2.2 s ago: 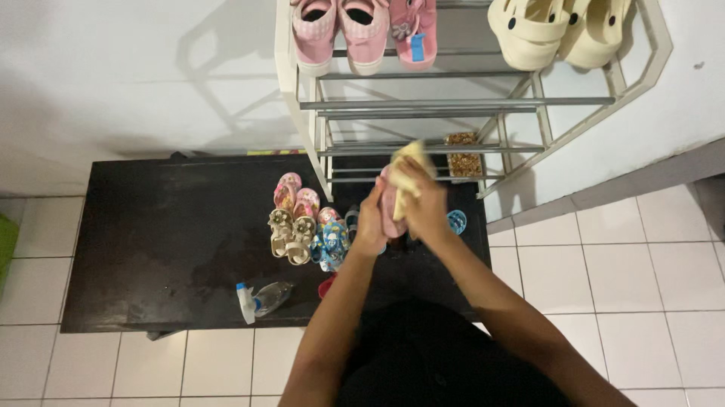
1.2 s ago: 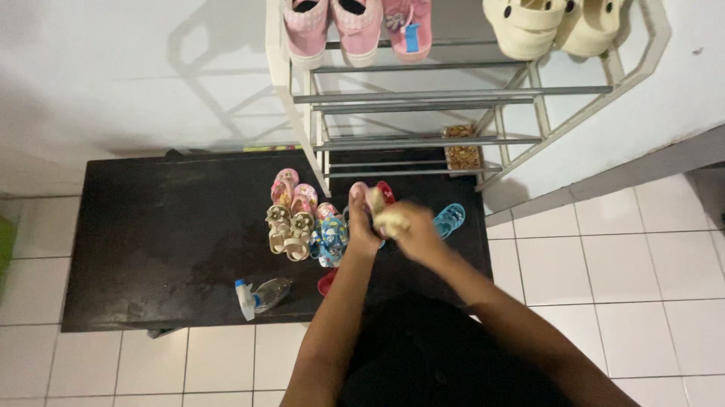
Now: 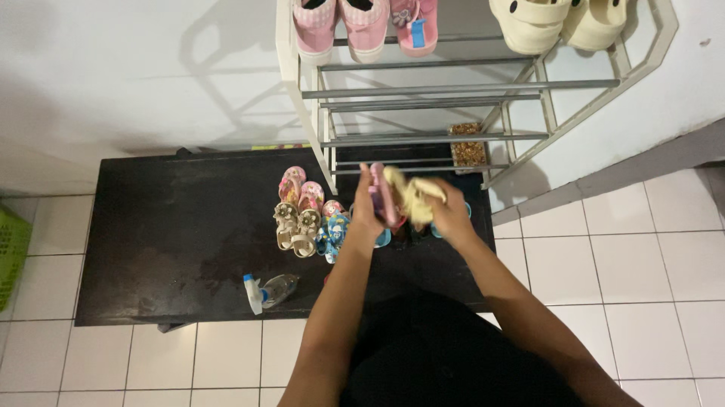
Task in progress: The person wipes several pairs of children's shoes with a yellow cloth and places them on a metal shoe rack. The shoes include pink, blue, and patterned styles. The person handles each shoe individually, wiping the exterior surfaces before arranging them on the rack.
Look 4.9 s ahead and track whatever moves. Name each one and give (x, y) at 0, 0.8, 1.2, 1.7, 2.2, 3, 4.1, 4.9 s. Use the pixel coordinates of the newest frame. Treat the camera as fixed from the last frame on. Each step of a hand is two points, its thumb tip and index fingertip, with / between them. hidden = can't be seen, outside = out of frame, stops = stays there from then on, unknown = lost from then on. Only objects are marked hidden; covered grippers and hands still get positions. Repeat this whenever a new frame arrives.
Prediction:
yellow cloth: (416, 198) (402, 170) (386, 194) (385, 179) (387, 190) (385, 197) (420, 170) (377, 195)
pink sandal with blue heel tab: (382, 194) (393, 207) (371, 187) (370, 172) (371, 176) (395, 177) (400, 208) (359, 180)
left hand: (363, 168)/(386, 176) (362, 179)/(400, 181) (363, 183)/(386, 176) (363, 171)/(383, 176) (351, 176)/(374, 189) (384, 179)/(398, 178) (385, 185)/(412, 201) (352, 179)/(372, 173)
right hand: (421, 199)/(411, 187) (408, 175)/(407, 159) (394, 214)/(384, 193) (396, 209)/(383, 186) (401, 210)/(385, 187) (397, 214)/(391, 195) (424, 166)/(422, 156) (392, 219)/(373, 197)

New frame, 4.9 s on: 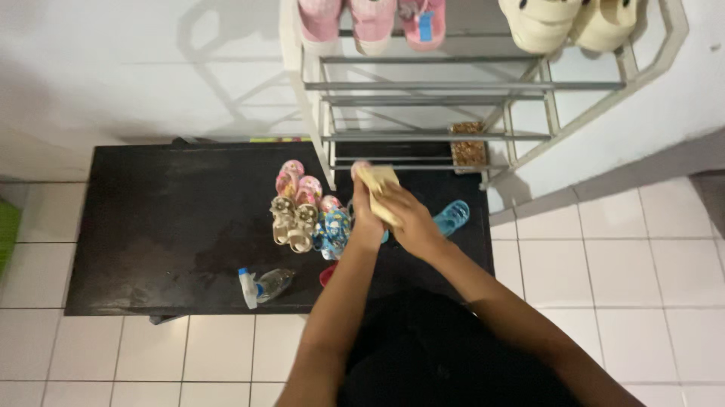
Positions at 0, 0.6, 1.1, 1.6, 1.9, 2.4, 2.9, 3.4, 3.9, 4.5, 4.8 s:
yellow cloth: (382, 191) (388, 207) (393, 195) (456, 173) (528, 84) (529, 18) (541, 35) (445, 160) (388, 246) (428, 209) (419, 185)
pink sandal with blue heel tab: (361, 175) (359, 182) (365, 174) (410, 154) (488, 42) outside outside (485, 25) stops
blue rubber sandal: (387, 234) (387, 234) (387, 234) (387, 234) (387, 234) hidden hidden hidden (379, 207) (384, 191) (408, 210)
left hand: (355, 175)/(375, 169) (337, 178)/(364, 170) (348, 173)/(366, 167) (376, 146)/(399, 137) (456, 73)/(450, 69) (493, 33)/(482, 43) (482, 34)/(472, 40) (399, 179)/(398, 169) (383, 231)/(372, 225) (393, 201)/(380, 191) (421, 212)/(420, 193)
right hand: (395, 216)/(378, 192) (407, 225)/(390, 212) (403, 210)/(397, 191) (444, 179)/(444, 165) (511, 94)/(515, 81) (518, 14)/outside (535, 28)/(555, 16) (452, 157)/(458, 150) (370, 229)/(373, 227) (423, 205)/(424, 189) (413, 190)/(417, 174)

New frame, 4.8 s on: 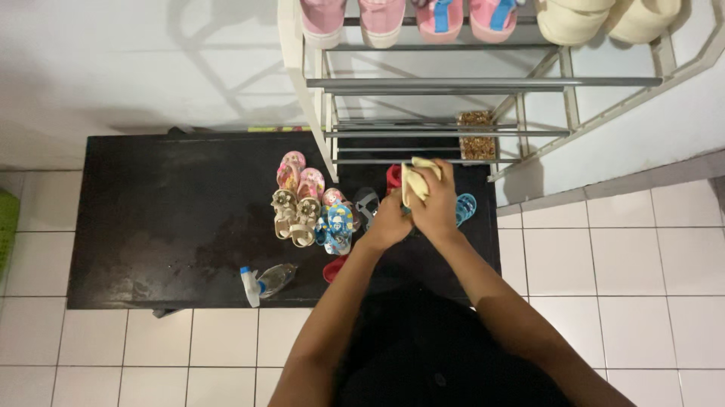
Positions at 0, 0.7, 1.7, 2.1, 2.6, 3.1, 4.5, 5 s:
yellow cloth: (417, 180) (441, 153) (382, 179) (416, 169) (407, 185) (389, 160) (421, 160) (420, 160)
blue rubber sandal: (404, 208) (409, 189) (355, 165) (364, 177) (399, 164) (383, 194) (393, 189) (405, 206)
left hand: (419, 208)/(418, 188) (397, 184)/(407, 180) (355, 170)/(364, 160) (344, 175)/(363, 168) (369, 161)/(387, 157) (368, 167)/(393, 166) (386, 181)/(393, 172) (405, 188)/(405, 177)
right hand: (410, 185)/(415, 168) (444, 140)/(432, 140) (393, 202)/(377, 174) (420, 175)/(415, 154) (406, 191)/(403, 169) (391, 193)/(380, 166) (421, 162)/(414, 148) (417, 148)/(412, 152)

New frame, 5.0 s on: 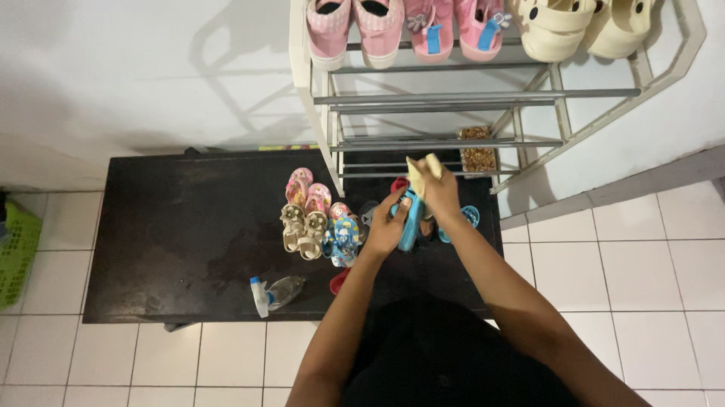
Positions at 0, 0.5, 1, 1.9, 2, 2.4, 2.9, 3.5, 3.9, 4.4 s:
yellow cloth: (421, 174) (420, 167) (412, 178) (397, 189) (399, 187) (416, 181) (422, 167) (406, 190) (419, 179) (411, 184)
blue rubber sandal: (408, 218) (405, 204) (408, 203) (382, 165) (389, 162) (386, 193) (392, 187) (373, 187) (387, 195) (418, 169)
left hand: (407, 201)/(407, 191) (404, 188)/(405, 177) (399, 181)/(404, 168) (377, 177)/(374, 165) (383, 168)/(393, 161) (373, 180)/(388, 174) (374, 173)/(385, 168) (374, 180)/(388, 178) (371, 185)/(383, 181) (415, 185)/(420, 181)
right hand: (419, 163)/(414, 167) (419, 163)/(419, 157) (413, 171)/(423, 152) (401, 181)/(402, 162) (401, 196)/(412, 162) (423, 162)/(414, 168) (433, 155)/(423, 150) (417, 186)/(412, 172) (428, 166)/(420, 169) (417, 178)/(424, 173)

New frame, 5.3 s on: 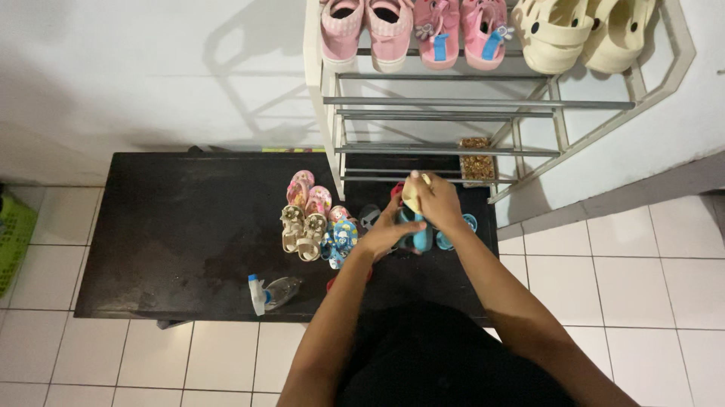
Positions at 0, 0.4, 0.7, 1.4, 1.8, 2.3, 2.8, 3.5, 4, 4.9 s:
yellow cloth: (413, 193) (408, 196) (438, 189) (418, 198) (439, 193) (398, 189) (421, 201) (382, 105) (378, 104) (435, 232)
blue rubber sandal: (418, 230) (407, 225) (419, 213) (404, 211) (409, 202) (410, 220) (386, 155) (360, 93) (351, 89) (351, 95)
left hand: (419, 229)/(411, 200) (410, 200)/(400, 173) (422, 221)/(416, 194) (406, 198)/(402, 182) (399, 190)/(394, 187) (404, 195)/(412, 195) (358, 145)/(377, 148) (362, 130)/(346, 116) (356, 117)/(346, 115) (422, 233)/(424, 231)
right hand: (419, 169)/(417, 181) (415, 172)/(411, 176) (429, 162)/(423, 176) (420, 167)/(413, 179) (451, 159)/(427, 173) (402, 174)/(411, 164) (415, 168)/(411, 173) (373, 105)/(379, 105) (363, 101)/(369, 106) (437, 224)/(440, 223)

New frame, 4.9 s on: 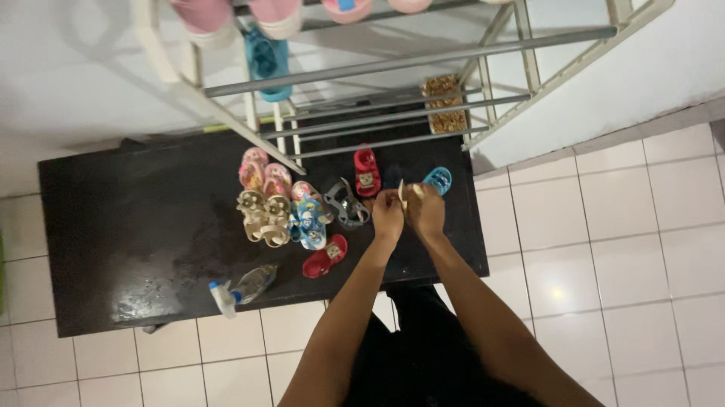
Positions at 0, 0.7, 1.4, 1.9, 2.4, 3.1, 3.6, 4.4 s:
yellow cloth: (408, 196) (399, 221) (369, 215) (352, 161) (377, 161) (415, 154) (350, 174) (335, 192)
blue rubber sandal: (435, 183) (400, 190) (334, 174) (366, 208) (369, 220) (359, 195) (335, 195) (323, 168)
left hand: (397, 195)/(399, 192) (376, 197)/(400, 205) (318, 160)/(332, 147) (361, 179)/(376, 174) (370, 189)/(386, 183) (343, 182)/(372, 177) (325, 173)/(341, 161) (318, 165)/(318, 154)
right hand: (409, 186)/(413, 184) (400, 210)/(394, 204) (369, 194)/(358, 190) (352, 138)/(358, 141) (384, 127)/(386, 144) (425, 112)/(402, 132) (359, 187)/(345, 157) (354, 207)/(332, 196)

